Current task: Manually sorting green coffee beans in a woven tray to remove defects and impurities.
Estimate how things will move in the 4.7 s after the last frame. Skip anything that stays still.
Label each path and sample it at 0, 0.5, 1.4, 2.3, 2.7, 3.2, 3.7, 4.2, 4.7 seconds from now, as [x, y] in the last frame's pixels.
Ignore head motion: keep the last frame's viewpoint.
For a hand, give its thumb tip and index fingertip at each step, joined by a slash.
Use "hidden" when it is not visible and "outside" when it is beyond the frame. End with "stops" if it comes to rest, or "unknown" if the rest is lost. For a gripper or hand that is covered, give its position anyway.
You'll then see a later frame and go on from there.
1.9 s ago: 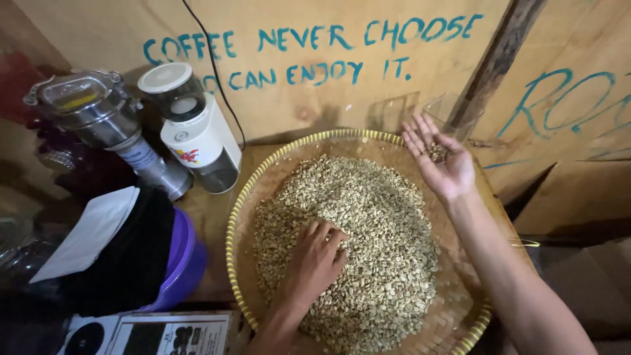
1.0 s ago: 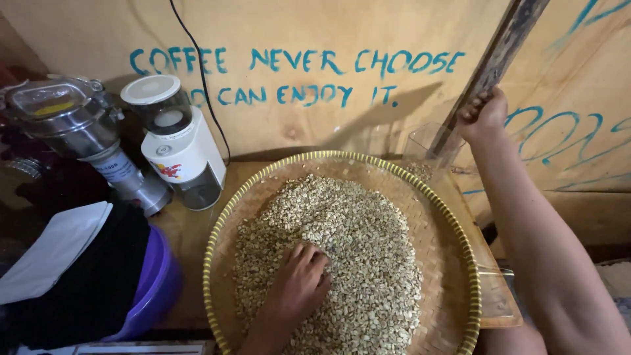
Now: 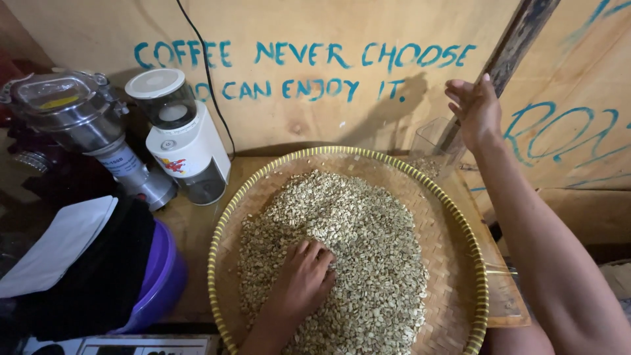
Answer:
left hand: [333, 271]/[330, 263] [327, 264]/[327, 255] [286, 246]/[297, 231] [278, 238]/[282, 219] [260, 236]/[268, 221] [267, 233]/[267, 225] [355, 253]/[353, 234] [284, 215]/[287, 210] [335, 243]/[344, 250]
right hand: [490, 78]/[453, 86] [455, 96]/[450, 92] [327, 225]/[309, 227] [300, 254]/[294, 234] [329, 272]/[312, 265] [334, 215]/[334, 209] [343, 211]/[342, 206] stops

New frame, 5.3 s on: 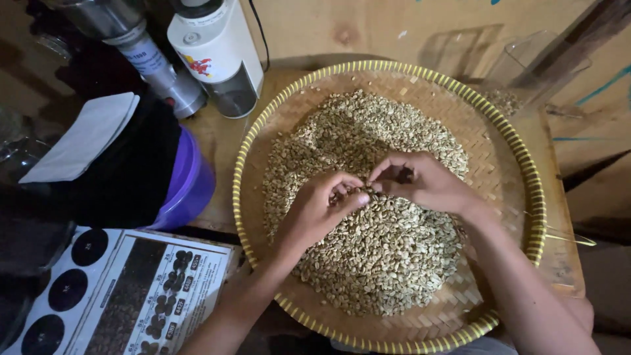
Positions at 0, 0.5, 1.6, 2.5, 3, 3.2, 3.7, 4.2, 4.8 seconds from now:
left hand: [364, 195]/[360, 184] [339, 192]/[354, 183] [366, 214]/[360, 204] [355, 202]/[360, 196] [342, 197]/[354, 192] [340, 192]/[350, 187] [340, 191]/[350, 187] [339, 192]/[347, 187] [363, 212]/[362, 196]
right hand: [383, 186]/[371, 179] [380, 178]/[371, 168] [386, 179]/[378, 171] [384, 179]/[378, 170] [387, 175]/[379, 168] [388, 180]/[383, 171] [384, 179]/[376, 167] [367, 216]/[358, 208] [394, 158]/[382, 171]

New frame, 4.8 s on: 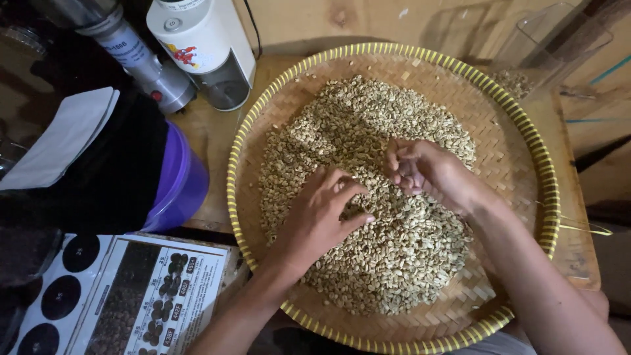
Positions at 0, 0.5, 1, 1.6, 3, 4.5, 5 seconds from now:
small bunch of coffee beans: [407, 177] [389, 182] hidden hidden hidden hidden hidden
left hand: [365, 210]/[364, 192] [351, 196]/[356, 190] [347, 198]/[355, 191] [342, 195]/[352, 190] [341, 193]/[351, 186] [343, 193]/[349, 186] [356, 200]/[354, 191]
right hand: [399, 150]/[385, 164] [381, 194]/[377, 183] [383, 208]/[368, 193] [378, 214]/[366, 192] [380, 215]/[358, 205] [376, 222]/[358, 208] [390, 174]/[373, 179]

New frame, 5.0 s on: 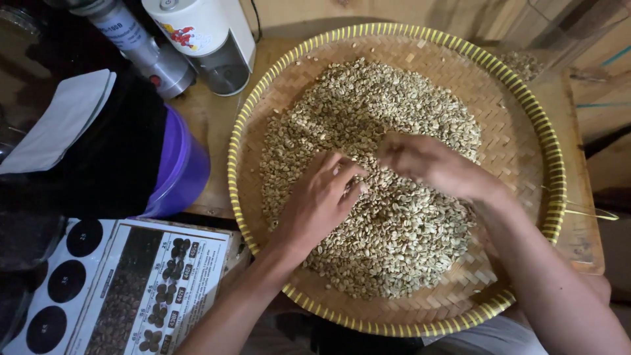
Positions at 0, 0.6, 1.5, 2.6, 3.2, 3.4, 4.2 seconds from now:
left hand: [358, 186]/[356, 178] [341, 173]/[352, 165] [337, 174]/[348, 168] [364, 199]/[365, 190] [358, 196]/[368, 195] [348, 189]/[355, 188] [347, 186]/[358, 179]
right hand: [394, 159]/[376, 165] [393, 181]/[400, 197] [372, 192]/[358, 180] [399, 178]/[387, 161] [399, 168]/[385, 167] [402, 160]/[389, 156] [395, 169]/[380, 158]

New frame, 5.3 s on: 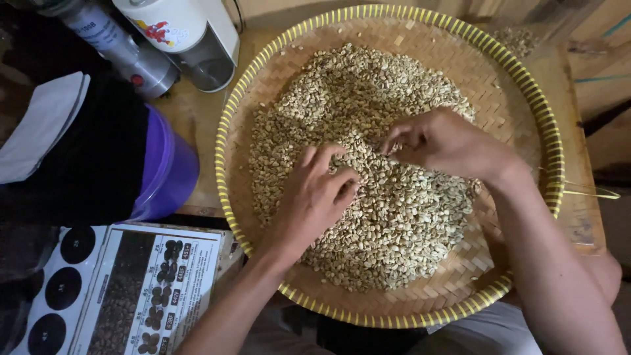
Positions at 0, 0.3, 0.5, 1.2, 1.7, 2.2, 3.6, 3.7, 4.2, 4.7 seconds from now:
small bunch of coffee beans: hidden [401, 159] hidden hidden hidden hidden [389, 173] [388, 174] [401, 149] [391, 165]
left hand: [350, 187]/[350, 180] [352, 186]/[352, 180] [352, 187]/[354, 178] [344, 180]/[350, 174] [339, 181]/[350, 171] [342, 181]/[351, 172] [356, 181]/[358, 175] [353, 179]/[355, 174] [347, 173]/[356, 165] [342, 173]/[347, 164]
right hand: [400, 156]/[384, 144] [400, 152]/[385, 139] [401, 150]/[385, 134] [392, 184]/[377, 163] [393, 193]/[375, 174] [389, 181]/[378, 163] [376, 163]/[359, 173] [374, 169]/[353, 177] [390, 139]/[380, 152] [387, 176]/[381, 164]

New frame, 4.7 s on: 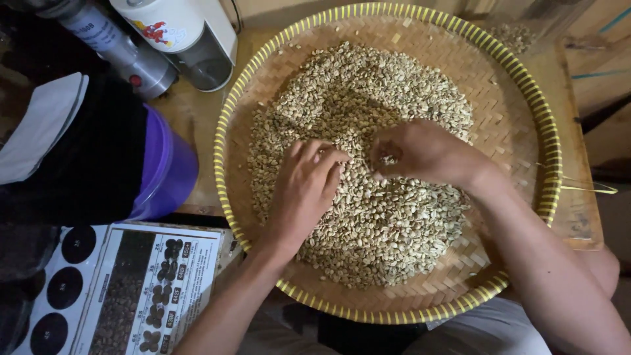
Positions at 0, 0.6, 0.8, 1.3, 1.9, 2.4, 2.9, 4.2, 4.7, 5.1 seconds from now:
left hand: [339, 168]/[344, 159] [333, 167]/[340, 159] [338, 168]/[342, 159] [324, 166]/[336, 159] [316, 164]/[334, 151] [343, 173]/[342, 167] [343, 174]/[343, 168] [341, 174]/[343, 168] [338, 171]/[345, 161] [342, 170]/[344, 157]
right hand: [385, 170]/[378, 159] [384, 147]/[368, 134] [368, 188]/[353, 153] [377, 138]/[365, 131] [392, 140]/[374, 137] [390, 146]/[375, 144] [396, 148]/[383, 148] [381, 175]/[369, 160] [390, 123]/[392, 132] [381, 189]/[367, 166]

